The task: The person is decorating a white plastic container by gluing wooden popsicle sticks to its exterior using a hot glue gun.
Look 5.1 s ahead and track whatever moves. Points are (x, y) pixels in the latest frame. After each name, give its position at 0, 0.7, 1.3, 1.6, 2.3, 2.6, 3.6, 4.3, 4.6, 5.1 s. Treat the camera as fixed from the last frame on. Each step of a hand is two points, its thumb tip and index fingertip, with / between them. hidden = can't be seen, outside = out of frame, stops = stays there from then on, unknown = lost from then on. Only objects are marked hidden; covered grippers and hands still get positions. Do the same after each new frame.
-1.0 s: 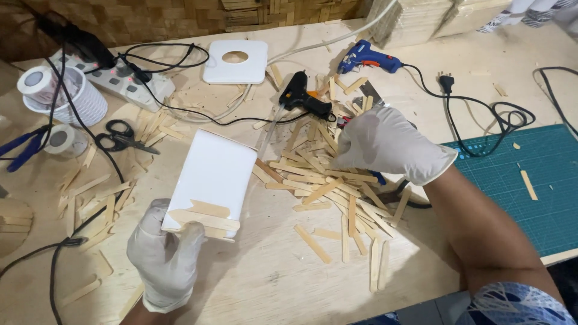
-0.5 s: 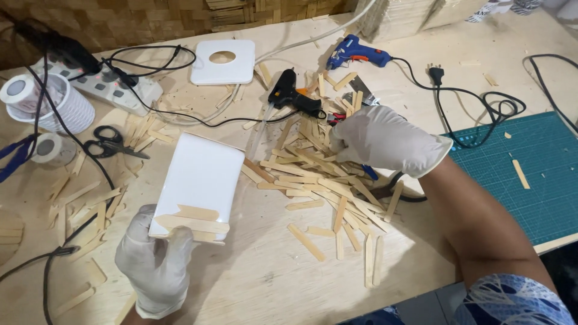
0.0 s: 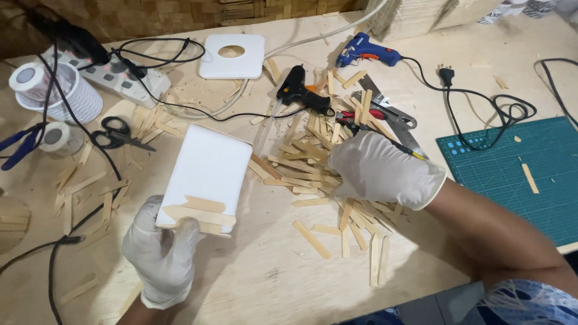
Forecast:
white plastic container: (206, 180) (201, 179) (205, 180) (206, 179) (211, 178) (201, 180) (218, 183) (167, 164) (153, 167) (161, 173)
wooden popsicle stick: hidden (302, 172) (305, 168) (308, 160) (331, 148) (291, 160) (247, 199) (286, 183) (291, 181) hidden
left hand: (190, 219)/(166, 200) (188, 218)/(171, 207) (191, 220)/(172, 208) (191, 221)/(170, 207) (195, 216)/(184, 209) (204, 214)/(209, 201) (237, 224)/(238, 194) (192, 207)/(177, 180) (195, 207)/(180, 187) (209, 214)/(200, 193)
right hand: (334, 191)/(350, 173) (354, 152)/(349, 149) (345, 150)/(339, 150) (345, 150)/(336, 141) (348, 149)/(347, 136) (311, 167)/(310, 155) (247, 219)/(255, 201) (302, 161)/(306, 154) (327, 163)/(332, 151) (310, 152)/(314, 142)

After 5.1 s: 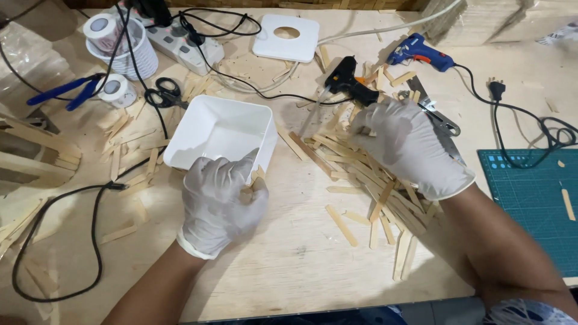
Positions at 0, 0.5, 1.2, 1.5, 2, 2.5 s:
white plastic container: (221, 138) (232, 140) (239, 140) (239, 141) (245, 143) (256, 150)
pointed wooden popsicle stick: (400, 256) (400, 256) (400, 256) (400, 256) (421, 209) (397, 146)
left hand: (257, 184)/(254, 163) (266, 183)/(268, 160) (268, 179)/(269, 160) (265, 180)/(269, 162) (271, 176)/(271, 165) (259, 182)/(250, 165)
right hand: (355, 144)/(360, 135) (348, 168)/(354, 154) (386, 167)/(408, 163) (411, 228)/(404, 217) (413, 213)/(418, 216) (397, 142)/(399, 141)

